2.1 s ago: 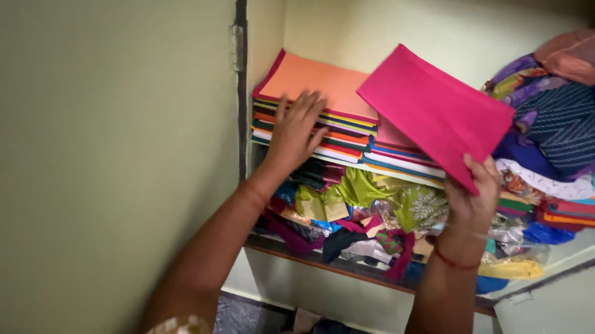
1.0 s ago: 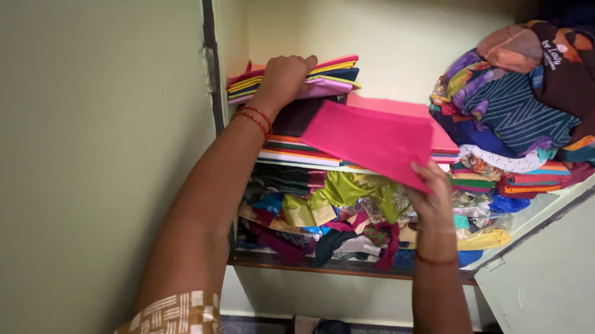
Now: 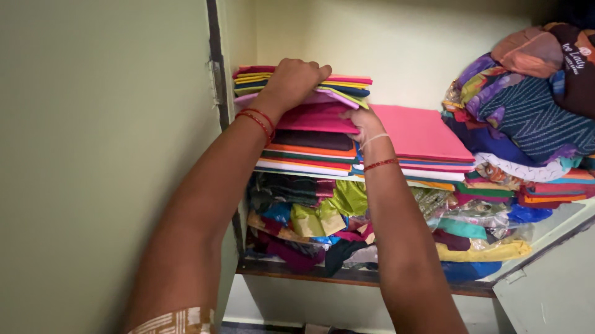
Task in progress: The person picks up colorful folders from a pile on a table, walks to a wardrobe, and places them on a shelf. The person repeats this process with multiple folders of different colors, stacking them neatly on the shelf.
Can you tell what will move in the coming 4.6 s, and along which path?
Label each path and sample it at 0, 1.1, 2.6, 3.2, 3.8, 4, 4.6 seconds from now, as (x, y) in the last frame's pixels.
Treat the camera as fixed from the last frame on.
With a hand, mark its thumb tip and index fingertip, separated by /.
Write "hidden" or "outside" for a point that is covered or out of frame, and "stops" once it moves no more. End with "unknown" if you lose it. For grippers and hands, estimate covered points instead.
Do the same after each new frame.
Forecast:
magenta folded cloth: (318, 119) (267, 143) stops
peach-topped bundle of folded cloths: (303, 83) (304, 103) (296, 104) stops
left hand: (315, 79)/(321, 73) (315, 123)/(319, 114) (307, 144)/(308, 122) (251, 114)/(254, 111) (254, 125)/(273, 105) (244, 117)/(269, 104) (250, 95)/(262, 87)
right hand: (341, 115)/(343, 103) (372, 91)/(361, 97) (335, 107)/(341, 100) (331, 105)/(332, 92) (336, 101)/(340, 93) (337, 101)/(344, 95) (338, 106)/(344, 88)

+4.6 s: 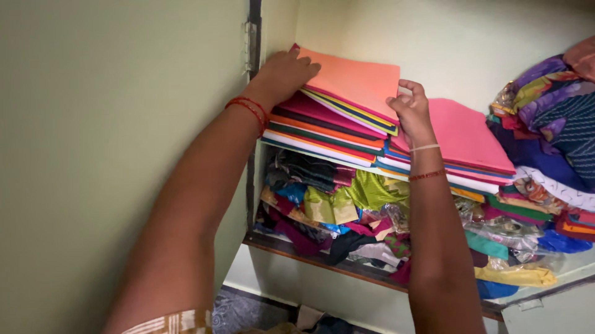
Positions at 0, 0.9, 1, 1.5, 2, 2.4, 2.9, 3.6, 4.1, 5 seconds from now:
peach-topped bundle of folded cloths: (349, 85) (339, 86) (341, 87) (342, 87) (336, 79) (331, 101) stops
left hand: (300, 74)/(313, 67) (281, 107)/(299, 89) (287, 98)/(304, 87) (297, 94)/(299, 94) (333, 85)/(318, 73) (337, 101)/(323, 78) (336, 107)/(319, 78) (341, 103)/(315, 101) (346, 111)/(344, 102) (329, 240)/(310, 201)
right hand: (388, 99)/(398, 81) (384, 95)/(391, 90) (383, 96)/(391, 90) (383, 96)/(390, 86) (391, 76)/(402, 71) (348, 107)/(362, 92) (350, 107)/(368, 94) (378, 108)/(377, 105) (355, 106)/(358, 112) (358, 250)/(389, 226)

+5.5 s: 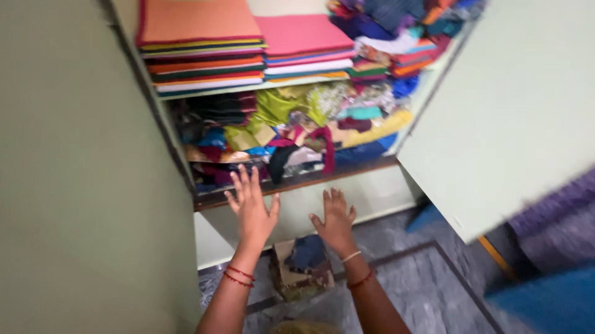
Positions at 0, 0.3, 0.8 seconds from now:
left hand: (278, 195)/(253, 168) (304, 223)/(287, 193) (416, 316)/(415, 275)
right hand: (311, 216)/(327, 191) (351, 241)/(373, 218) outside/(462, 316)

